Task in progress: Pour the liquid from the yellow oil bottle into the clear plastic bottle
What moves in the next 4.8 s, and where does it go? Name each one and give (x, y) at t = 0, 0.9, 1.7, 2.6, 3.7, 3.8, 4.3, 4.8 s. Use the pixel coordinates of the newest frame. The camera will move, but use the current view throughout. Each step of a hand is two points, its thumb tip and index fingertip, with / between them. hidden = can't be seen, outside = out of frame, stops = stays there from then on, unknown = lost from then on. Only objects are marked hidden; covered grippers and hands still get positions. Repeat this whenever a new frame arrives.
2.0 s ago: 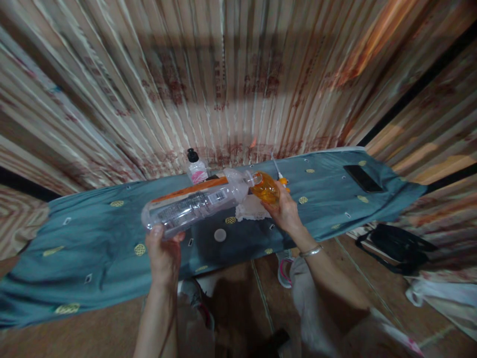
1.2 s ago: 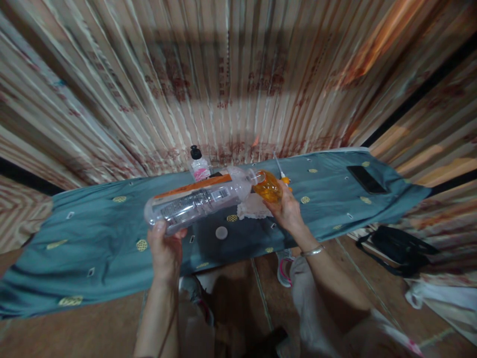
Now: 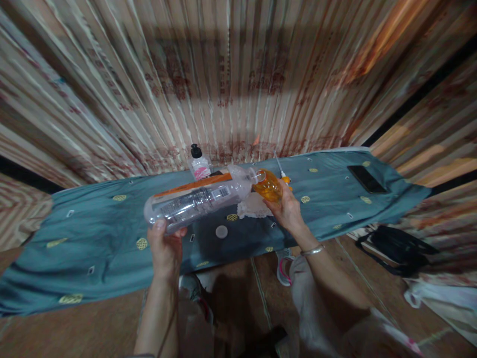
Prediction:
left hand: (164, 215)/(167, 199) (163, 214)/(169, 200) (164, 215)/(170, 205) stops

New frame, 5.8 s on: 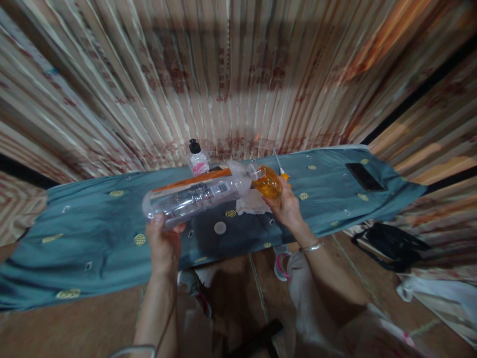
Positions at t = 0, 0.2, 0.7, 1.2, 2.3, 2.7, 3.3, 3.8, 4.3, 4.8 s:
clear plastic bottle with orange label: (199, 193) (199, 194) (201, 193) (214, 192) (213, 196) (211, 196) (208, 196) (205, 198) (206, 197) (209, 194)
left hand: (161, 210)/(166, 203) (162, 210)/(168, 202) (164, 208)/(170, 198) (180, 206)/(184, 198) (181, 205)/(184, 199) (179, 207)/(181, 199) (176, 207)/(177, 201) (175, 209)/(176, 207) stops

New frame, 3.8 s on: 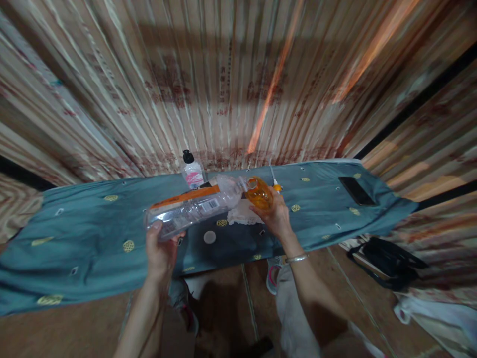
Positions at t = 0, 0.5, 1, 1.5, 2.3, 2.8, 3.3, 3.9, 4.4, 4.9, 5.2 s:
left hand: (163, 218)/(165, 215) (160, 220)/(162, 216) (162, 219)/(165, 214) (157, 219)/(164, 213) (150, 222)/(158, 215) (147, 220)/(153, 213) stops

